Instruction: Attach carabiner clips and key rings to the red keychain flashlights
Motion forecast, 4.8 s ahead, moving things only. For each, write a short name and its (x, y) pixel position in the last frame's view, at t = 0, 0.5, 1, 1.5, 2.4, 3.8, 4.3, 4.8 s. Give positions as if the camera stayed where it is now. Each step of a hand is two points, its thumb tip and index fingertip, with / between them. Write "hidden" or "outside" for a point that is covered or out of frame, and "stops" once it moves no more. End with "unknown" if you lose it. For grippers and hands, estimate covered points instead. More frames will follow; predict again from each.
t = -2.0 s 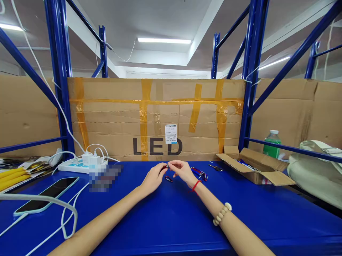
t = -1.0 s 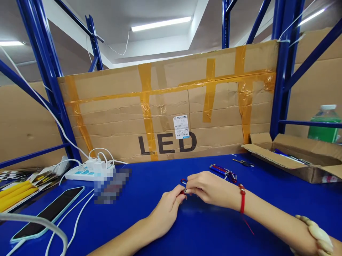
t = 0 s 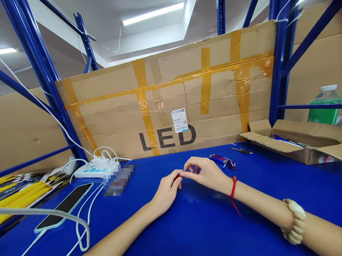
red keychain flashlight body: (178, 176) (181, 179) (181, 182) (182, 181) (182, 180) (181, 177) (176, 175) (174, 174)
small silver flashlight cap: (185, 179) (185, 178) (186, 181) (187, 179) (187, 179) hidden (181, 172) (178, 169)
left hand: (182, 175)/(185, 180) (184, 179)/(189, 183) (183, 183)/(186, 185) (184, 183)/(188, 185) (183, 180)/(189, 183) (182, 178)/(189, 176) (180, 175)/(185, 175) (178, 171)/(182, 175)
right hand: (180, 174)/(185, 174) (186, 179)/(186, 179) (185, 181)/(188, 181) (185, 181)/(189, 180) (186, 180)/(190, 180) (182, 177)/(191, 187) (186, 168)/(187, 172) (188, 174)/(184, 171)

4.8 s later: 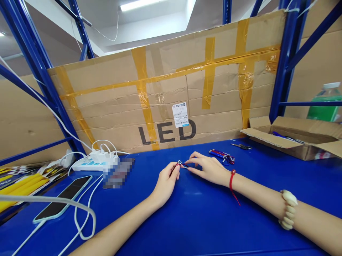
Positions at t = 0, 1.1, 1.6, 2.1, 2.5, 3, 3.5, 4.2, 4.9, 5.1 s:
red keychain flashlight body: (175, 167) (168, 167) (170, 168) (172, 169) (175, 171) (178, 175) (177, 175) (177, 175) (172, 173) (173, 174)
small silver flashlight cap: (179, 162) (195, 145) stops
left hand: (180, 164)/(183, 169) (176, 161)/(174, 170) (177, 162)/(173, 170) unknown
right hand: (189, 167)/(185, 165) (193, 174)/(191, 175) (219, 143)/(216, 143) (224, 151)/(224, 152) (219, 148)/(219, 147) (181, 172)/(179, 172) (183, 172)/(181, 172) (184, 176)/(183, 173) (193, 153)/(192, 154) (200, 155)/(195, 153)

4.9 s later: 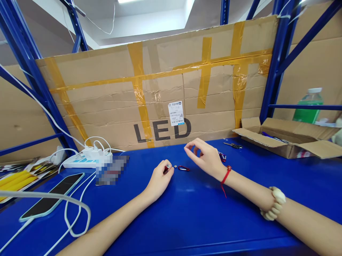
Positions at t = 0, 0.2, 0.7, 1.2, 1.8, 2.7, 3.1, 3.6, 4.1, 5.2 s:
silver button battery: (191, 155) (191, 155) (190, 156) (188, 161) (172, 168) hidden hidden hidden hidden hidden
left hand: (174, 166)/(169, 172) (174, 169)/(170, 174) (174, 170)/(170, 174) (175, 170)/(170, 175) (176, 172)/(174, 177) (171, 165)/(168, 172) (172, 165)/(168, 172) (172, 163)/(172, 170) (173, 167)/(176, 170) (175, 167)/(178, 172)
right hand: (187, 151)/(186, 151) (193, 153)/(189, 151) (191, 158)/(190, 157) (189, 162)/(189, 162) (176, 170)/(173, 170) (176, 174)/(171, 168) (179, 171)/(175, 171) (178, 171)/(179, 173) (176, 164)/(173, 164) (193, 149)/(191, 146)

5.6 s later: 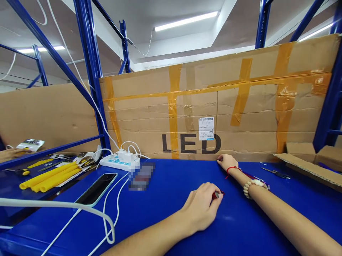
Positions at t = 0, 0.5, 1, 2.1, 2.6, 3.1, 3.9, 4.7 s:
red keychain flashlight body: (215, 196) (212, 193) (205, 186) (204, 185) (206, 188) (207, 191) (214, 192) (220, 198)
small silver flashlight cap: (217, 160) (217, 160) (221, 174) hidden hidden hidden (222, 193) (226, 200)
left hand: (219, 196)/(222, 199) (219, 192)/(221, 196) (212, 185)/(209, 188) (210, 186)/(207, 188) (213, 189)/(209, 191) (216, 194)/(212, 194) (220, 195)/(221, 197) (224, 200)/(227, 206)
right hand: (217, 160)/(218, 160) (217, 159)/(220, 159) (223, 175)/(219, 173) (221, 188)/(219, 186) (221, 188)/(219, 186) (221, 189)/(217, 186) (222, 192)/(217, 184) (226, 202)/(228, 203)

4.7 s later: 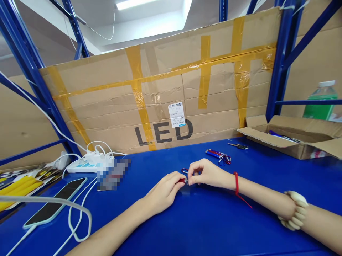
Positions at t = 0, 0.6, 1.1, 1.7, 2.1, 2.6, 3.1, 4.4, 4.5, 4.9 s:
red keychain flashlight body: (182, 181) (183, 184) (182, 180) (177, 172) (174, 170) (176, 171) (188, 182) (172, 170) stops
small silver flashlight cap: (186, 181) (187, 183) (185, 180) (182, 173) (180, 169) (181, 172) (199, 198) stops
left hand: (184, 181)/(188, 186) (185, 184)/(190, 188) (182, 181)/(188, 179) (178, 173)/(185, 171) (176, 170)/(181, 169) (176, 172)/(182, 173) (187, 182)/(189, 182) (175, 170)/(177, 169) stops
right hand: (185, 183)/(189, 183) (186, 185)/(191, 188) (182, 180)/(189, 189) (179, 175)/(183, 182) (182, 171)/(183, 171) (185, 172)/(183, 171) (184, 170)/(184, 175) (185, 192)/(183, 189) (187, 197)/(183, 190) (186, 195)/(184, 194)

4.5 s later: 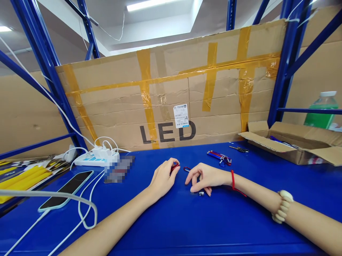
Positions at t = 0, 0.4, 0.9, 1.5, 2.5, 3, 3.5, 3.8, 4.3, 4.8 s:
small silver flashlight cap: (201, 193) (201, 193) (190, 192) (188, 191) (187, 193) (187, 193) (188, 192) (188, 192) (187, 192) (184, 180)
right hand: (190, 191)/(185, 186) (189, 189)/(186, 189) (194, 196)/(184, 187) (190, 194)/(183, 188) (189, 195)/(182, 189) (188, 196)/(182, 190) (189, 195)/(182, 189) (190, 194)/(182, 188) (190, 194)/(182, 187) (185, 182)/(179, 175)

